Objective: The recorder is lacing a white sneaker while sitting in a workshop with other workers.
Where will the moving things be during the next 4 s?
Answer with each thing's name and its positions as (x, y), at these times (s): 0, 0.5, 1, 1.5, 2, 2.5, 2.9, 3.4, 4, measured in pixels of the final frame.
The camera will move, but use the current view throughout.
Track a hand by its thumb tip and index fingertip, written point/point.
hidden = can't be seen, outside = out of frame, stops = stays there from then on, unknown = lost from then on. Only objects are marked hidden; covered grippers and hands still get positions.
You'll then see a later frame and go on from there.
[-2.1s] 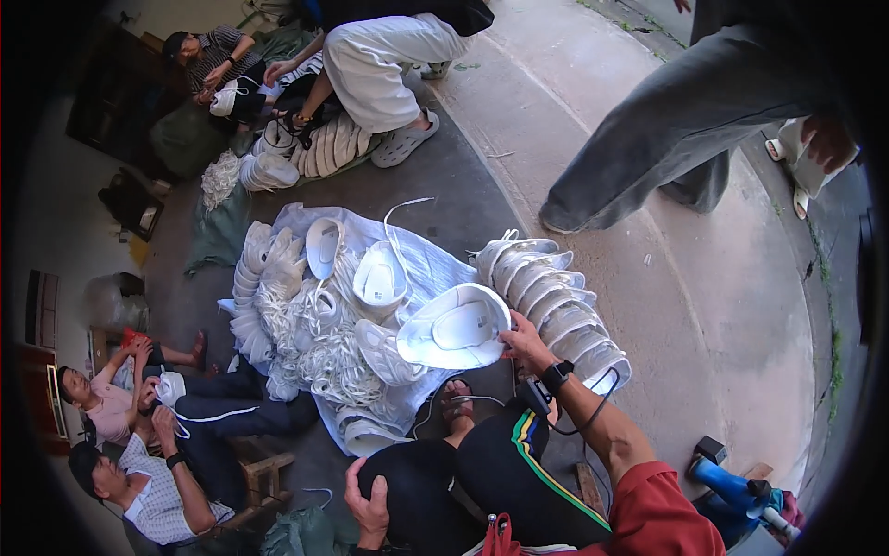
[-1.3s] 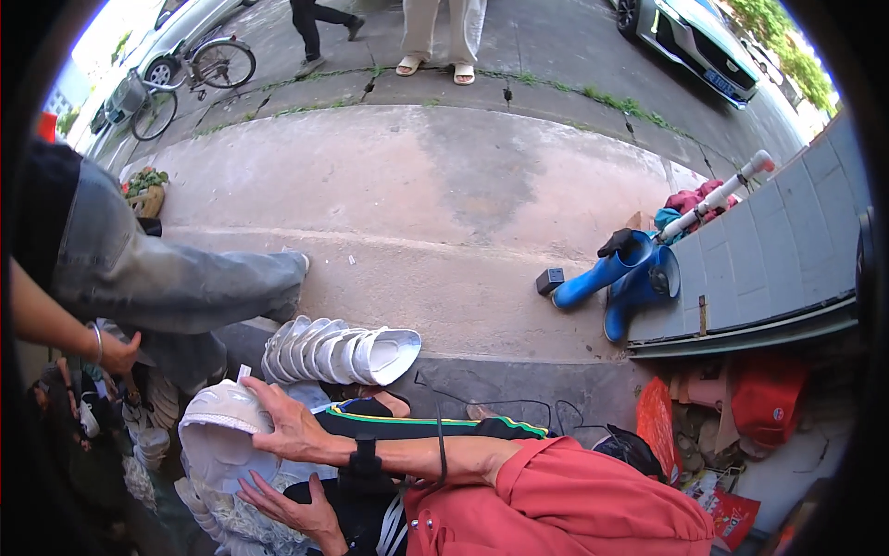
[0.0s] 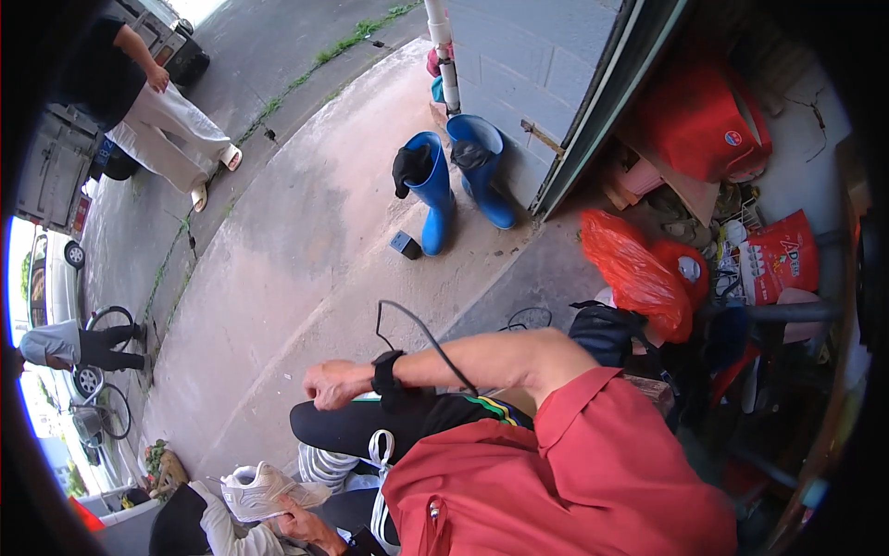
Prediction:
white sneaker upper: (267, 493) (299, 515) outside outside outside outside outside outside outside
left hand: (280, 492)/(265, 485) (308, 518)/(310, 514) outside outside outside outside outside outside outside
right hand: (324, 399)/(323, 399) (540, 368)/(544, 354) (527, 380)/(525, 376) (471, 395)/(492, 388) (444, 426)/(459, 409) (456, 420)/(469, 403) (431, 417)/(445, 403) (328, 352)/(357, 359) (294, 360)/(293, 365)

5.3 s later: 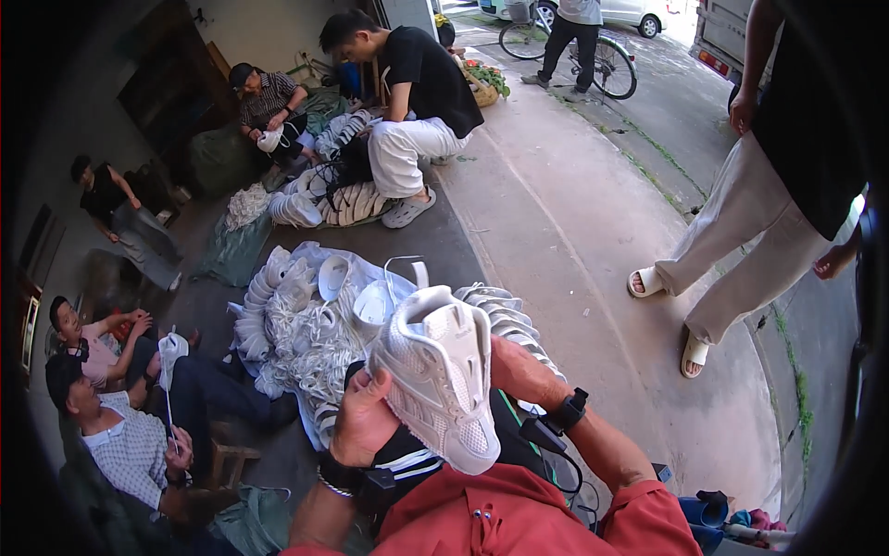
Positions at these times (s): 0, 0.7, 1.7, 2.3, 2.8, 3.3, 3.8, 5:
white sneaker upper: (438, 375) (501, 328) (510, 337) (471, 414) (508, 388) (491, 373) (486, 388) (477, 395)
white sneaker upper: (458, 378) (458, 378) (464, 403) (463, 442) (486, 414) (490, 407) (495, 424) hidden
left hand: (380, 372)/(401, 350) (413, 381)/(418, 377) (393, 381)/(413, 379) (420, 418)/(437, 414) (457, 456)/(464, 452) (450, 410)/(464, 393) (441, 400)/(452, 383) (462, 435)/(468, 423)
right hand: (490, 346)/(467, 335) (515, 331)/(517, 296) (508, 338)/(500, 324) (484, 387)/(477, 385) (501, 361)/(490, 361) (520, 380)/(519, 358) (510, 350)/(506, 343) (505, 366)/(511, 343)

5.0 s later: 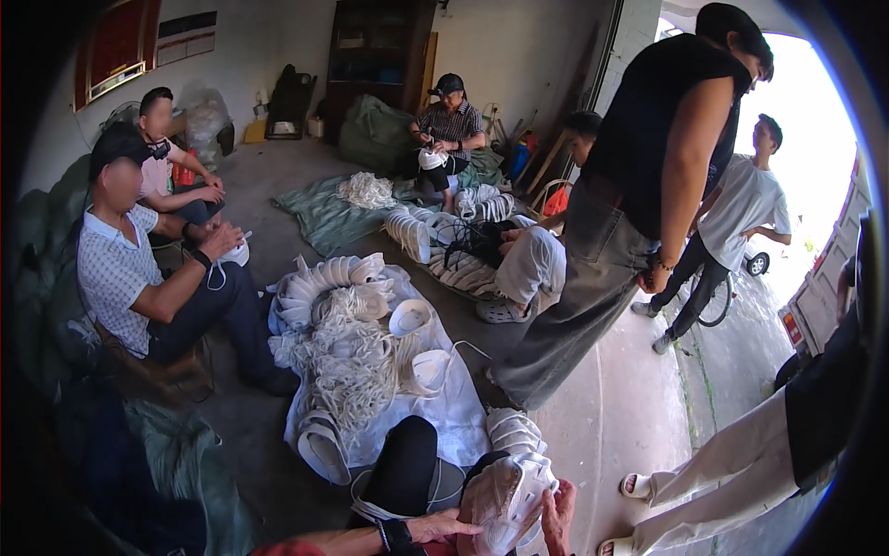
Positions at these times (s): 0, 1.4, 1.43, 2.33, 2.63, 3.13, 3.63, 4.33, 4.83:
white sneaker upper: (506, 503) (513, 476) (510, 477) (490, 475) (482, 476) (481, 478) (485, 478) (481, 473) (493, 470)
left hand: (481, 527)/(475, 518) (486, 491)/(486, 500) (485, 490)/(487, 500) (472, 498)/(465, 519) (465, 508)/(454, 529) (398, 447)/(401, 452) (308, 437)/(320, 443) (309, 467)/(306, 473) (346, 461)/(339, 454)
right hand: (544, 494)/(556, 479) (539, 471)/(560, 457) (538, 469)/(558, 454) (511, 457)/(517, 439) (489, 454)/(503, 435) (494, 455)/(506, 438) (501, 455)/(513, 434) (485, 492)/(495, 466) (491, 494)/(507, 471)

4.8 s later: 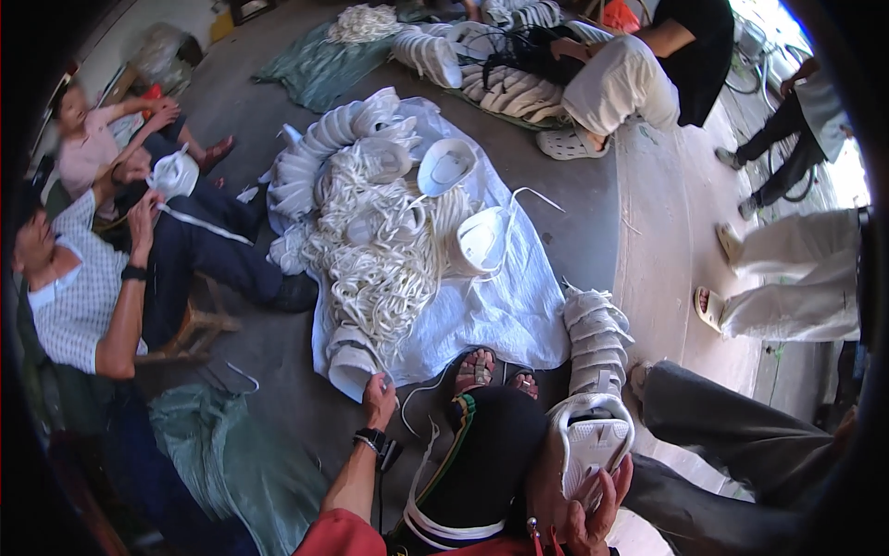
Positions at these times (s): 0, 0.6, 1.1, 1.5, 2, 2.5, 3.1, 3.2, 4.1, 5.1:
white sneaker upper: (583, 461) (570, 458) (561, 452) (573, 458) (588, 450) (574, 469) (549, 456) (554, 458) (580, 467) (580, 467)
bunch of white shoelaces: hidden hidden hidden hidden hidden hidden (383, 330) (388, 344) (491, 515) (540, 549)
left hand: (391, 384)/(382, 375) (333, 375)/(331, 369) (222, 389)/(233, 376) (376, 361)/(358, 352) (386, 362)/(361, 344) (381, 343)/(351, 322) (389, 347)/(383, 353) (397, 360)/(392, 368) outside (465, 541)/(457, 540)
right hand: (575, 501)/(602, 467) (602, 486)/(633, 449) (600, 467)/(616, 432) (597, 499)/(626, 461) (601, 477)/(623, 446) (598, 503)/(616, 475) (570, 500)/(593, 470) (581, 497)/(600, 468) outside/(498, 538) outside

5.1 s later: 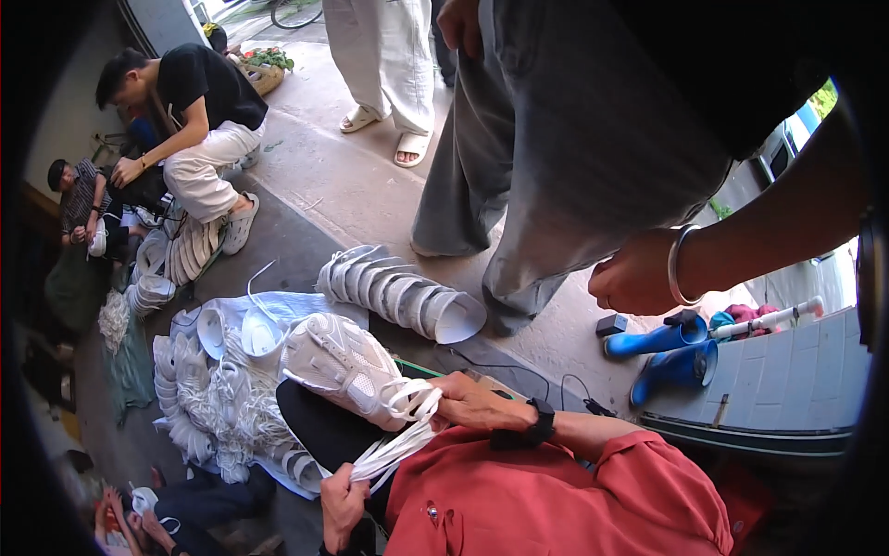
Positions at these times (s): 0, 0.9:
bunch of white shoelaces: (396, 434) (411, 447)
left hand: (365, 477)/(365, 481) (406, 448)/(408, 445)
right hand: (424, 401)/(418, 416) (422, 392)/(409, 376)

